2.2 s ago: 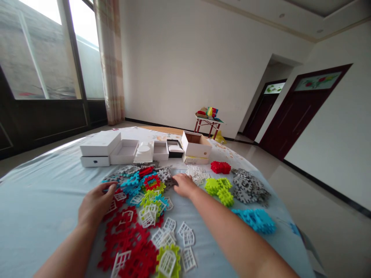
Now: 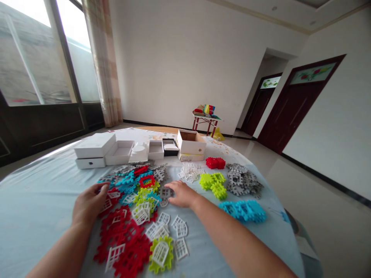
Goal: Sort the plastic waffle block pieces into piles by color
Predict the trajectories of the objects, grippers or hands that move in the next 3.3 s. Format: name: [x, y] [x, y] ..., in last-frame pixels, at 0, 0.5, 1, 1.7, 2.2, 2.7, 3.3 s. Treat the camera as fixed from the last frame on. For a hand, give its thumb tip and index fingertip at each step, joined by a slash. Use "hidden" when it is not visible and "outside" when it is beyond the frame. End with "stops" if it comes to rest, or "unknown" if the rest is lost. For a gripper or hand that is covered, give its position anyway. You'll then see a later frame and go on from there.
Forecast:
gray waffle block: [166, 193] [200, 177] [235, 166] hidden hidden hidden hidden
small white window piece: [164, 203] [164, 203] [164, 203] [164, 199] [186, 172] hidden hidden
white lattice window piece: [141, 212] [141, 212] [141, 212] [141, 212] [141, 212] [140, 214] [185, 169]
right hand: [170, 200]/[163, 188] [198, 182]/[198, 171] [231, 165]/[234, 159] [167, 200]/[164, 199] [187, 172]/[185, 168] [140, 230]/[139, 215] [185, 170]/[183, 167]

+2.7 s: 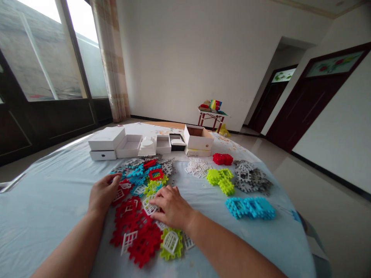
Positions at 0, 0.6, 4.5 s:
white lattice window piece: [150, 204] [193, 163] hidden
right hand: [151, 219]/[149, 205] [193, 164]/[190, 161] [206, 236]/[199, 226]

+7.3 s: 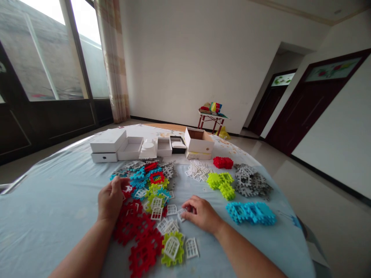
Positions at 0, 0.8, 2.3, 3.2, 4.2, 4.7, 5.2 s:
white arched window piece: [181, 215] [188, 201] hidden hidden hidden hidden hidden
white arched window piece: [186, 216] [186, 216] [186, 216] [186, 216] [184, 208] [198, 177] hidden
small white window piece: [172, 209] [172, 209] [172, 209] [198, 173] hidden hidden hidden
left hand: [119, 178]/[128, 182] [111, 183]/[124, 187] [102, 185]/[114, 185] [102, 183]/[113, 184] [106, 180]/[117, 183] stops
right hand: [182, 217]/[183, 210] [190, 200]/[193, 203] [180, 208]/[178, 200] [196, 173]/[197, 171] [185, 217]/[186, 205] [195, 181]/[195, 181] [179, 246]/[175, 206]

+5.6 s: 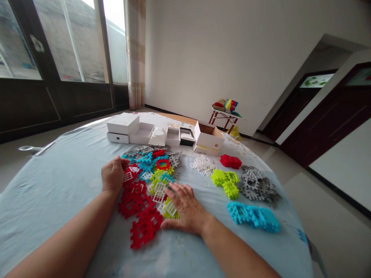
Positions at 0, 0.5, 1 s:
lime green waffle block: [171, 210] [180, 192] [179, 194]
white arched door piece: [172, 208] [180, 190] [180, 192]
white rectangular window piece: [188, 218] [190, 202] [190, 205]
bunch of white window pieces: [164, 205] [172, 197] [172, 197]
right hand: [163, 230]/[164, 191] [186, 189]/[187, 181] [177, 199]/[178, 189]

